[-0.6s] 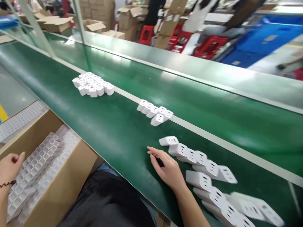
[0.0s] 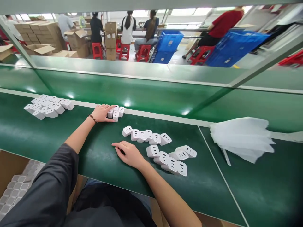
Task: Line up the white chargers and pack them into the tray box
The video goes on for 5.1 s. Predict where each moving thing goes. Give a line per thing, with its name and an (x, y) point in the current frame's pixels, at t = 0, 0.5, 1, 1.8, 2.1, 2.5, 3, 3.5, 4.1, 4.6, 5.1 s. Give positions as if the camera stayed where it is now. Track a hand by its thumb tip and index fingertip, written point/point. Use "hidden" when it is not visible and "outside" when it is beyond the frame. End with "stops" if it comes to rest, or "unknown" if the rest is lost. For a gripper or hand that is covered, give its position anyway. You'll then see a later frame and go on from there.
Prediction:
white charger: (103, 115) (100, 119) (102, 119) (112, 137) (112, 141) (111, 142) (111, 142) (111, 142) (112, 147) (110, 148) (113, 144)
white charger: (110, 113) (107, 115) (110, 115) (119, 137) (119, 143) (119, 144) (119, 144) (119, 144) (123, 141) (119, 149) (122, 144)
white charger: (116, 108) (116, 108) (116, 108) (116, 108) (116, 108) (116, 108) (111, 112) (106, 123) stops
left hand: (114, 120)/(116, 106) (106, 121)/(105, 110) (109, 120)/(106, 113) (119, 144)/(117, 133) (119, 152)/(117, 137) (113, 125)/(111, 118) (112, 114)/(116, 109) (107, 126)/(111, 121) (110, 150)/(116, 144) (105, 149)/(113, 139) (107, 149)/(110, 141)
right hand: (118, 148)/(112, 146) (118, 148)/(112, 146) (118, 148)/(112, 146) (120, 145)/(119, 130) (119, 150)/(119, 130) (114, 154)/(115, 133) (115, 152)/(114, 135) (115, 151)/(114, 135) (120, 147)/(119, 131) (112, 155)/(112, 142) (118, 148)/(116, 138)

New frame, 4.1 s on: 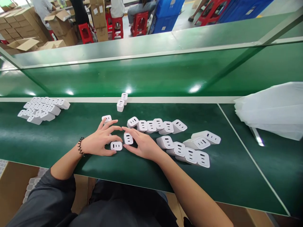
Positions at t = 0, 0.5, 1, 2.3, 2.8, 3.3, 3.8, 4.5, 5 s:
white charger: (107, 139) (108, 139) (107, 140) (112, 155) (112, 155) (112, 155) (112, 155) (112, 155) (112, 158)
white charger: (128, 138) (125, 147) (128, 141) (128, 146) (129, 146) (129, 146) (128, 146) (128, 147) hidden
white charger: (120, 105) (120, 105) (120, 105) (120, 105) (120, 105) (106, 121) (91, 149) (93, 134) hidden
white charger: (107, 119) (107, 119) (107, 119) (105, 135) (108, 143) (108, 143) (108, 143) (108, 143) (109, 146)
white charger: (125, 98) (125, 98) (125, 98) (125, 98) (125, 98) (109, 114) (101, 138) (101, 138) (104, 143)
left hand: (115, 149)/(120, 142) (108, 150)/(116, 136) (111, 148)/(113, 139) (101, 140)/(105, 143) (124, 111)/(119, 94) (108, 117)/(110, 108) (99, 151)/(93, 130) (97, 145)/(95, 125) (109, 153)/(115, 140)
right hand: (125, 144)/(122, 127) (118, 154)/(116, 139) (123, 145)/(120, 135) (121, 150)/(118, 136) (118, 155)/(118, 134) (118, 155)/(118, 136) (119, 154)/(117, 137) (119, 154)/(117, 136) (112, 165)/(112, 144)

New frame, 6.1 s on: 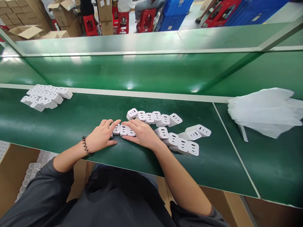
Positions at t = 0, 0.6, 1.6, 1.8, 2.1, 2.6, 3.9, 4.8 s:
white charger: (124, 130) (131, 130) (123, 131) (122, 131) (121, 131) (121, 132) (122, 134) (122, 135)
white charger: (131, 132) (138, 132) (134, 134) stops
white charger: hidden (110, 131) (99, 128) stops
white charger: (116, 129) (124, 130) (116, 130) stops
white charger: hidden (117, 130) (108, 130) (108, 130) (108, 130) (108, 130) (109, 133) (108, 131)
left hand: (116, 140)/(120, 121) (120, 139)/(124, 124) (112, 118)/(115, 114) (111, 118)/(114, 118) (109, 122)/(111, 123) (109, 124)/(111, 126) (115, 127)/(118, 130) (114, 120)/(118, 124)
right hand: (123, 135)/(122, 125) (128, 137)/(123, 122) (128, 134)/(126, 127) (123, 136)/(120, 132) (122, 137)/(119, 132) (123, 136)/(117, 131) (121, 139)/(116, 133) (121, 138)/(119, 128)

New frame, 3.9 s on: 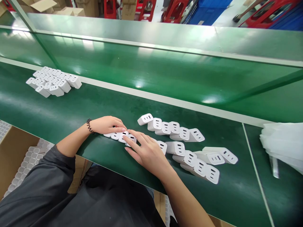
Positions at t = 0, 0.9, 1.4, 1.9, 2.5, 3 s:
white charger: (131, 140) (132, 141) (132, 141) (131, 141) (133, 132) (134, 124)
white charger: (108, 134) (108, 134) (106, 131) (143, 130) stops
white charger: (123, 137) (123, 136) (123, 136) (123, 136) (128, 141) (128, 132)
white charger: (116, 136) (115, 133) (115, 133) (115, 133) (121, 140) (123, 141)
left hand: (124, 130)/(126, 133) (124, 123)/(127, 127) (111, 128)/(118, 123) (124, 116)/(127, 106) (130, 149)/(130, 134) (131, 118)/(135, 126)
right hand: (129, 145)/(124, 137) (130, 145)/(128, 133) (130, 144)/(129, 135) (129, 145)/(128, 134) (138, 146)/(128, 135) (134, 143)/(138, 130)

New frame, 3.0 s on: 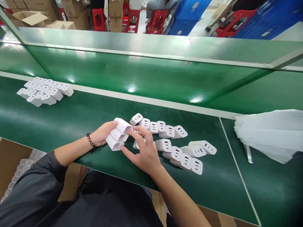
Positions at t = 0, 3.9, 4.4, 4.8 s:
right hand: (124, 144)/(126, 131) (160, 138)/(159, 132) (200, 155)/(203, 140) (171, 137)/(165, 119)

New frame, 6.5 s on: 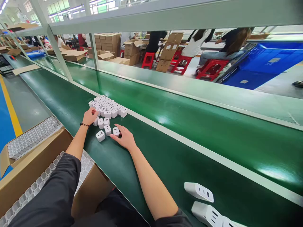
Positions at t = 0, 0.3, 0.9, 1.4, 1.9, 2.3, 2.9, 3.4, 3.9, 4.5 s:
row of white chargers: (106, 125) (106, 126) (106, 125) (109, 125) (109, 124) (110, 124) (105, 124) (97, 115) (96, 114) (99, 112)
left hand: (97, 112)/(96, 113) (96, 107)/(97, 113) (102, 121)/(103, 116) (104, 125)/(104, 117) (107, 125)/(108, 118) (111, 122)/(111, 115) (102, 125)/(99, 114) (91, 114)/(88, 104) (85, 100)/(87, 99) (87, 100)/(90, 99)
right hand: (111, 134)/(114, 125) (112, 132)/(115, 124) (109, 138)/(109, 126) (112, 132)/(113, 125) (115, 132)/(113, 123) (115, 133)/(112, 123) (113, 134)/(110, 124) (102, 125)/(100, 115) (102, 122)/(98, 116) (116, 114)/(117, 106)

